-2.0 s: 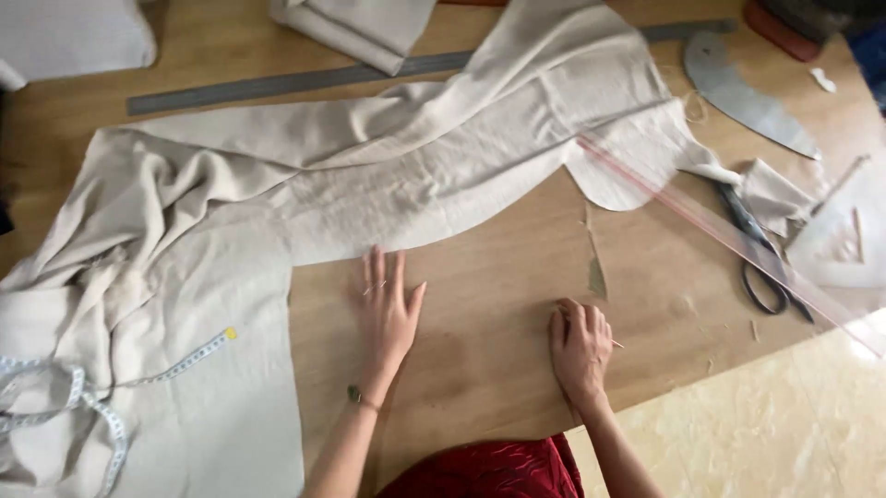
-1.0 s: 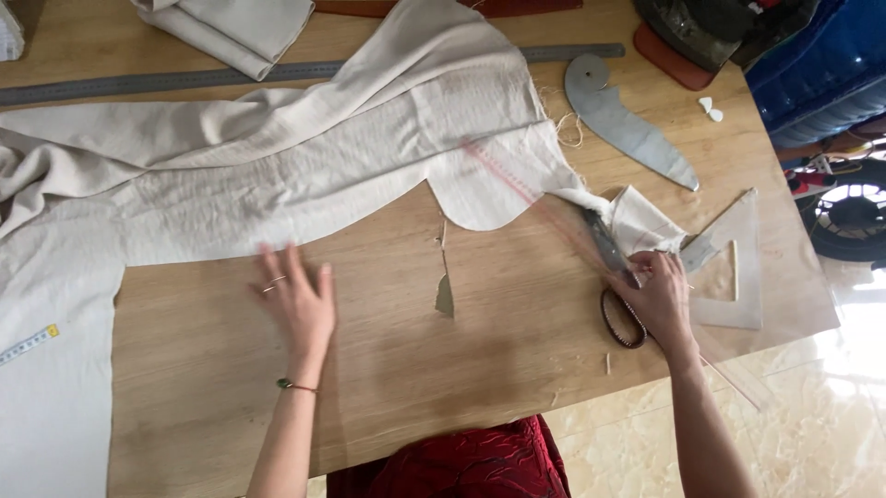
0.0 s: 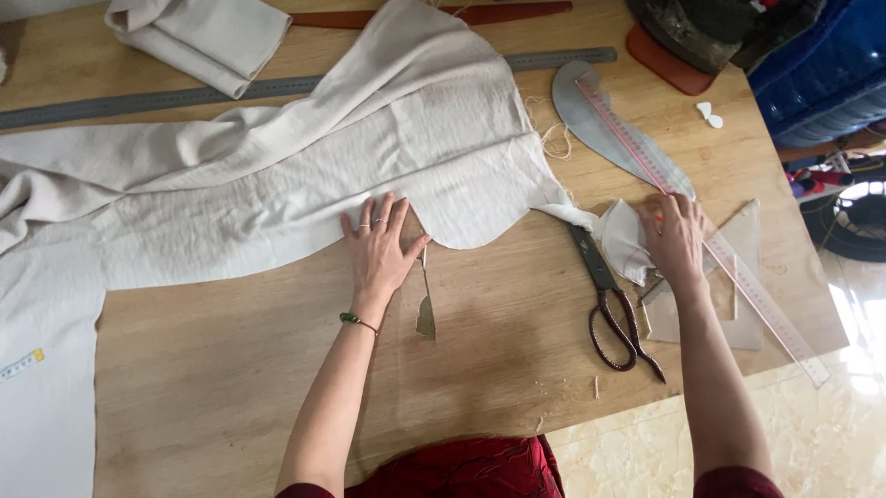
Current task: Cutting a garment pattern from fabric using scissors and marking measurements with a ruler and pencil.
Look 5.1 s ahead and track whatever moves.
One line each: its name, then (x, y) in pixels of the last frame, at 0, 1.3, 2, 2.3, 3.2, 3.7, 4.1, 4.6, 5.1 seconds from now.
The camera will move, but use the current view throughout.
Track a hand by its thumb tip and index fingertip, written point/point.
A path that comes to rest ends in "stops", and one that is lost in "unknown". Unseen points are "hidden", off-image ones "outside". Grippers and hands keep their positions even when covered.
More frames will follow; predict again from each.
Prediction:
red pencil: (659, 216) (659, 235) stops
black tailor's scissors: (606, 288) (561, 345) (534, 332) (518, 323) (568, 130) stops
large off-white fabric: (228, 208) (223, 212) (189, 217) stops
small off-white fabric scrap: (622, 238) (597, 246) (584, 242) (584, 242) (584, 242) (595, 250) (387, 483) outside outside
left hand: (431, 239)/(406, 203) (477, 292)/(434, 240) (479, 264)/(473, 236) (482, 272)/(467, 231) (479, 271)/(468, 244) (432, 354)/(425, 339) (397, 448)/(407, 387) outside outside
right hand: (642, 213)/(651, 202) (596, 363)/(547, 351) (554, 346)/(520, 344) (525, 329)/(510, 340) (559, 162)/(583, 138) (547, 258)/(552, 247) (409, 424)/(401, 415) outside outside

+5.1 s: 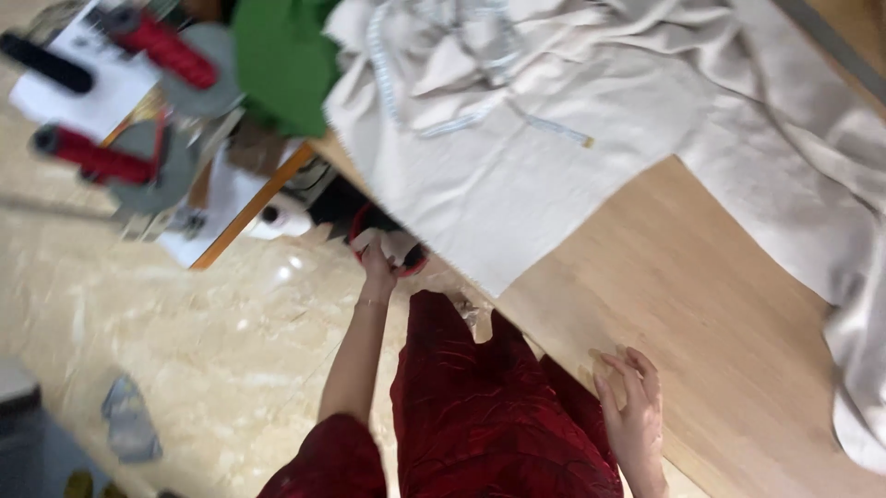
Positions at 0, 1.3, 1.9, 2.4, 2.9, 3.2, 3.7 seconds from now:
large off-white fabric: (734, 125) (734, 125) (734, 125) (734, 125) (734, 125) (734, 125) (709, 138)
white measuring tape: (485, 90) (497, 48) (823, 370) outside outside outside outside
left hand: (379, 239)/(386, 236) (522, 75)/(500, 83) (831, 489)/(873, 485) (718, 361)/(717, 353) outside (808, 300)/(834, 279) (774, 233)/(781, 216)
right hand: (600, 379)/(603, 359) (726, 364)/(744, 350) (827, 445)/(793, 412) outside outside outside outside

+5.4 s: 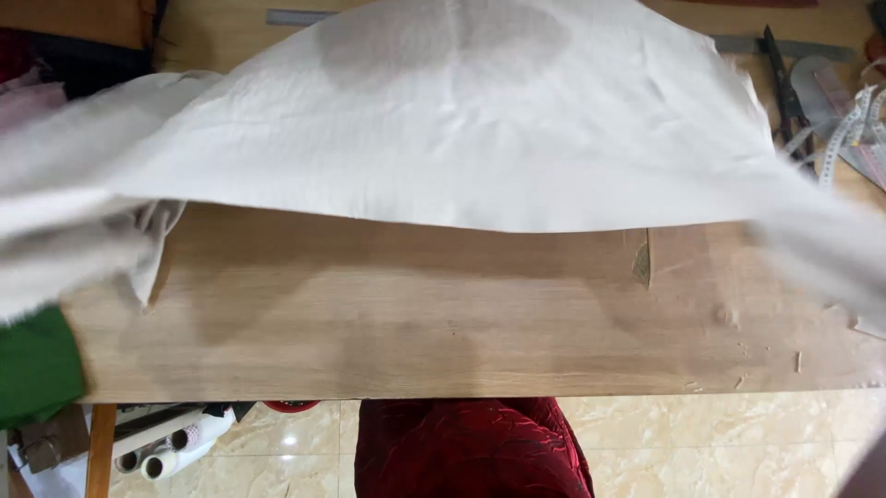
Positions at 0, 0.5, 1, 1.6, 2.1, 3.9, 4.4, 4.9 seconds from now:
large off-white fabric: (415, 131) (413, 190) (405, 200) (405, 200) (404, 198) (384, 216) (389, 231) (385, 137)
right hand: (842, 313)/(830, 273) (658, 357)/(656, 303) (599, 349)/(605, 348) (600, 356)/(605, 355) (649, 322)/(654, 324) unknown

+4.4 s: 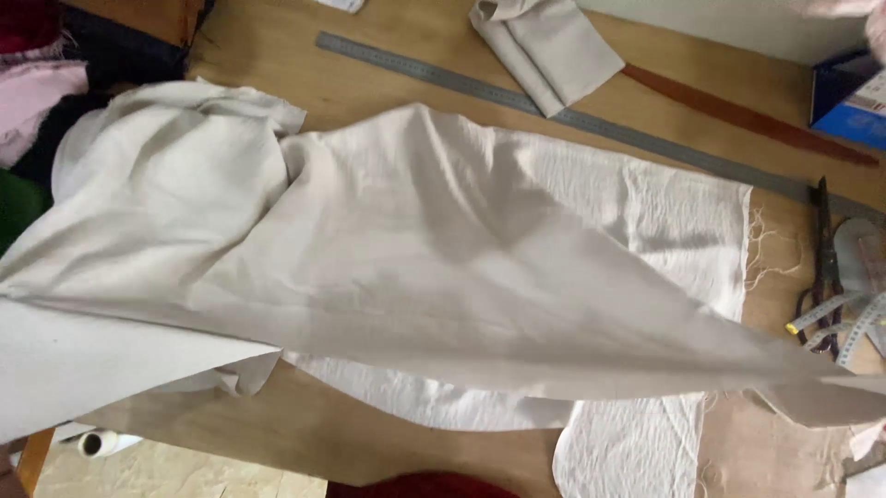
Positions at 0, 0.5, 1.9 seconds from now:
large off-white fabric: (388, 263) (406, 173) (408, 208)
left hand: outside/(196, 6) outside (245, 324)/(250, 292)

